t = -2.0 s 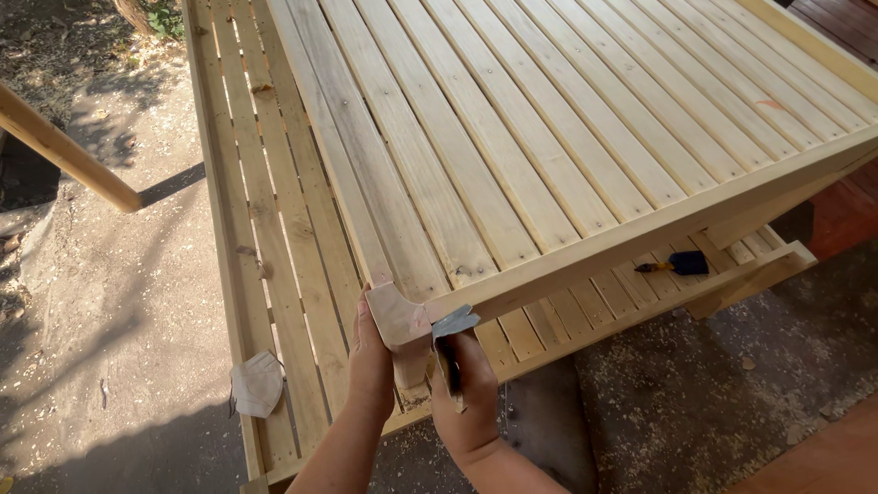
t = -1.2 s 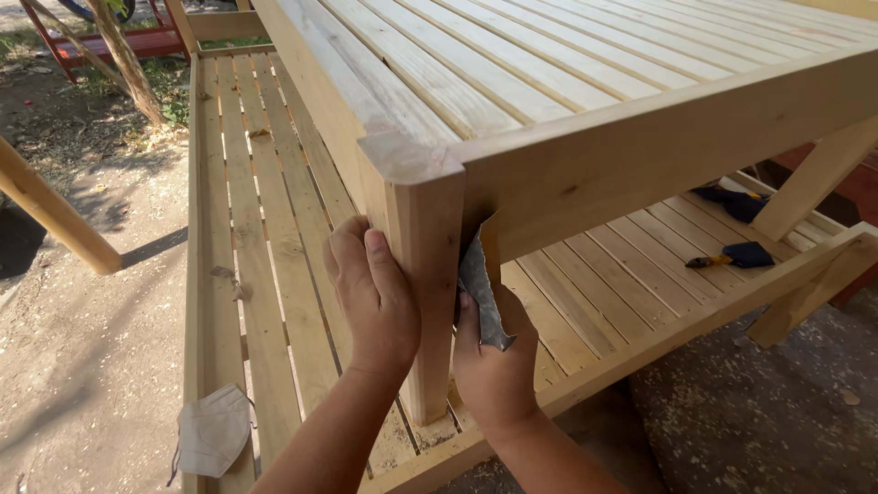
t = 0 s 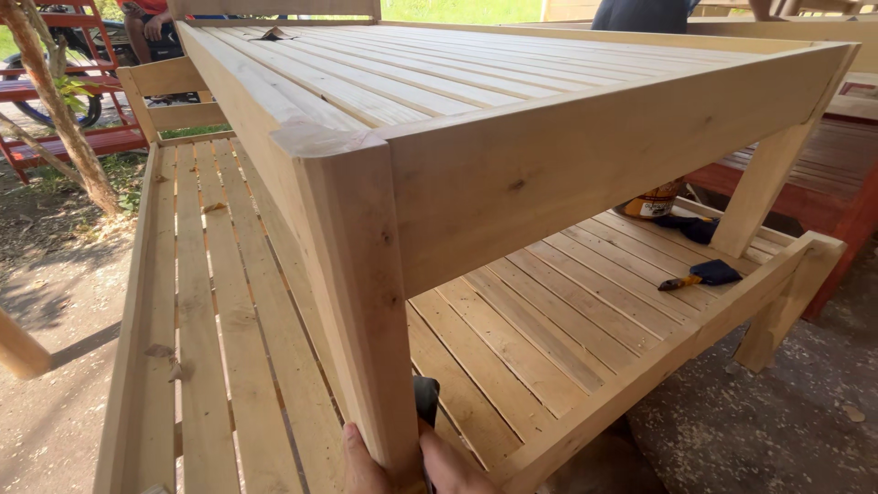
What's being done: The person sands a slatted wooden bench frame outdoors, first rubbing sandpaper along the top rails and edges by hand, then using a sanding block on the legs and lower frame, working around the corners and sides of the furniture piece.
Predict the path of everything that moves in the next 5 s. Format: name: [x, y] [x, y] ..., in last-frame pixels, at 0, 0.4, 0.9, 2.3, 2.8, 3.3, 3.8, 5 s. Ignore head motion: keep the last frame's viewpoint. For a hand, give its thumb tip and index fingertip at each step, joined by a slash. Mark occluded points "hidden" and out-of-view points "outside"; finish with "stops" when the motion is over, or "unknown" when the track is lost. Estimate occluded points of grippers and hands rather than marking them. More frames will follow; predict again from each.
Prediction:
sandpaper sheet, dark grey with tan backing: [425, 401] [418, 396] [424, 412] [435, 433] [439, 406] [442, 421] [443, 446] [443, 368]
left hand: [344, 423]/[373, 397] [336, 425]/[368, 402] [338, 430]/[367, 419] [348, 421]/[370, 411] stops
right hand: [408, 413]/[381, 408] [406, 418]/[392, 420] [406, 443]/[407, 445] [412, 457]/[418, 452] [405, 421]/[401, 417] [417, 455]/[422, 463] [418, 459]/[417, 455] [415, 382]/[388, 389]

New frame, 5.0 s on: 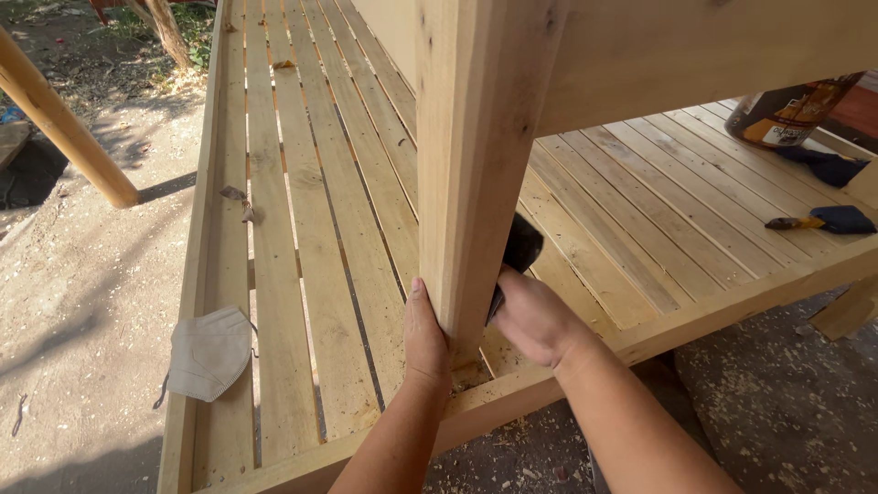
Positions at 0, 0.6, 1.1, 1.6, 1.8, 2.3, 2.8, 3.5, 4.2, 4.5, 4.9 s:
sandpaper sheet, dark grey with tan backing: [517, 254] [514, 278] [506, 276] [508, 264] [511, 286] [524, 200] [501, 182] [518, 179] [536, 160] [531, 186] [531, 179]
left hand: [413, 284]/[430, 279] [407, 285]/[422, 288] [407, 285]/[423, 287] [409, 284]/[426, 289] [409, 280]/[419, 277] [456, 179]/[425, 149] [438, 187]/[423, 170] [447, 183]/[429, 156] [453, 175]/[426, 144] stops
right hand: [486, 261]/[454, 265] [487, 291]/[454, 285] [474, 295]/[450, 293] [473, 270]/[448, 262] [496, 286]/[462, 278] [510, 196]/[480, 174] [485, 181]/[452, 221] [511, 179]/[472, 199] [529, 153]/[481, 148] [542, 161]/[490, 145] [532, 162]/[484, 143]

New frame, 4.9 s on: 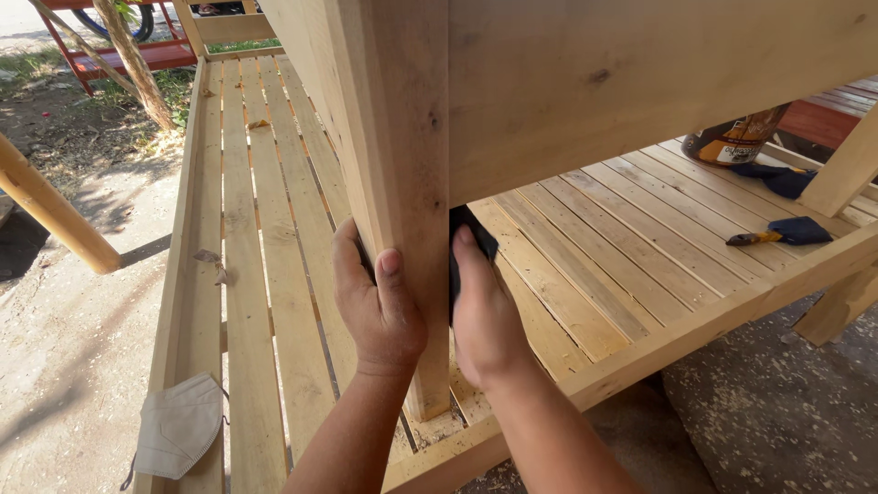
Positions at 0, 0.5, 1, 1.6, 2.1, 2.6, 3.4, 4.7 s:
sandpaper sheet, dark grey with tan backing: [471, 240] [466, 222] [464, 259] [460, 330] [460, 259] [459, 263] [448, 279] [442, 308]
left hand: [389, 252]/[372, 213] [386, 249]/[372, 212] [388, 248]/[370, 210] [390, 243]/[372, 209] [385, 245]/[369, 209] [384, 246]/[374, 212] [414, 287]/[369, 253] [414, 285]/[363, 253]
right hand: [466, 228]/[427, 208] [455, 220]/[409, 213] [463, 262]/[421, 252] [444, 315]/[416, 311] [435, 258]/[402, 253] [443, 269]/[411, 266] [451, 275]/[404, 276] [465, 304]/[451, 309]

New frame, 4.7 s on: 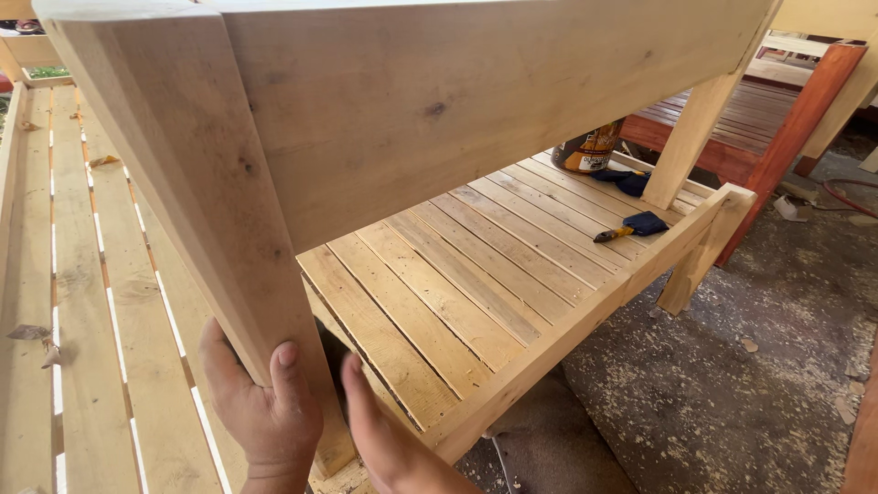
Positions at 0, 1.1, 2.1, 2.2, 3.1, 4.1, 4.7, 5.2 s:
sandpaper sheet, dark grey with tan backing: [333, 353] [344, 361] [354, 363] [352, 359] [354, 334] [357, 344] [336, 277] [346, 326]
left hand: [288, 341]/[227, 311] [258, 382]/[255, 330] [262, 384]/[254, 328] [263, 383]/[255, 329] [262, 383]/[256, 327] stops
right hand: [354, 348]/[347, 350] [367, 368]/[318, 376] [320, 383]/[315, 396] [312, 385]/[304, 401] [335, 364]/[313, 376] [349, 338]/[316, 341] [325, 290]/[286, 293] [340, 298]/[293, 288]

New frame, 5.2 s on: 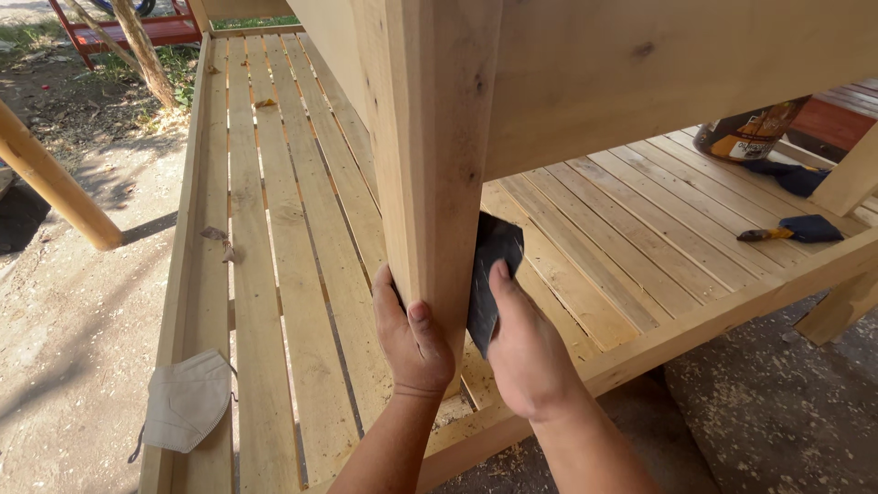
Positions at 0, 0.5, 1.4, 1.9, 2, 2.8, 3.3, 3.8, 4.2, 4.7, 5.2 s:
sandpaper sheet, dark grey with tan backing: [492, 274] [489, 237] [512, 288] [474, 286] [474, 307] [393, 126] [408, 176] [404, 205] [393, 172] [404, 146] [379, 49]
left hand: [418, 305]/[400, 257] [417, 303]/[400, 257] [448, 303]/[376, 235] [482, 333]/[412, 242] [463, 351]/[433, 289] [470, 212]/[488, 125] [450, 226]/[491, 157] [453, 235]/[478, 181] [458, 203]/[486, 137] [454, 201]/[483, 129] [447, 146]/[470, 64]
right hand: [495, 246]/[445, 231] [496, 219]/[451, 201] [543, 276]/[526, 262] [537, 274]/[521, 264] [517, 263]/[496, 259] [542, 178]/[451, 190] [548, 159]/[439, 163] [516, 151]/[436, 159] [520, 150]/[440, 148] [529, 152]/[436, 143] [525, 146]/[416, 162]

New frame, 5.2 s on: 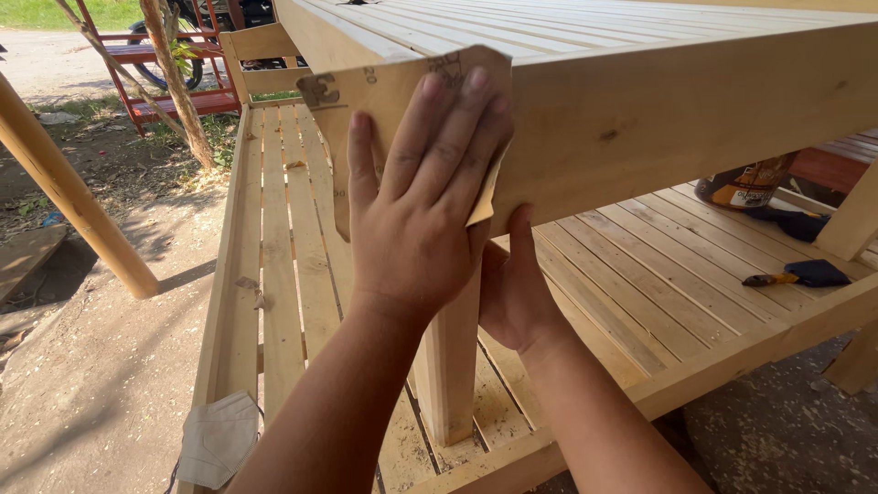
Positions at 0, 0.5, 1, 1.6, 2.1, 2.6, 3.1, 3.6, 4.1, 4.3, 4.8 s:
sandpaper sheet, dark grey with tan backing: [407, 137] [408, 325] [418, 409] [399, 429] [428, 422] [439, 424] [418, 431] [437, 423] [436, 422] [372, 416] [417, 428]
left hand: [462, 210]/[479, 147] [446, 366]/[482, 341] [437, 467]/[472, 436] [408, 489]/[433, 469] [429, 479]/[464, 444] [436, 477]/[467, 448] [438, 487]/[470, 458] [438, 480]/[468, 453] [441, 480]/[475, 450] [370, 482]/[407, 464] [438, 491]/[463, 469]
right hand: [529, 207]/[435, 220] [529, 295]/[465, 313] [514, 374]/[513, 369] [505, 371]/[515, 358] stops

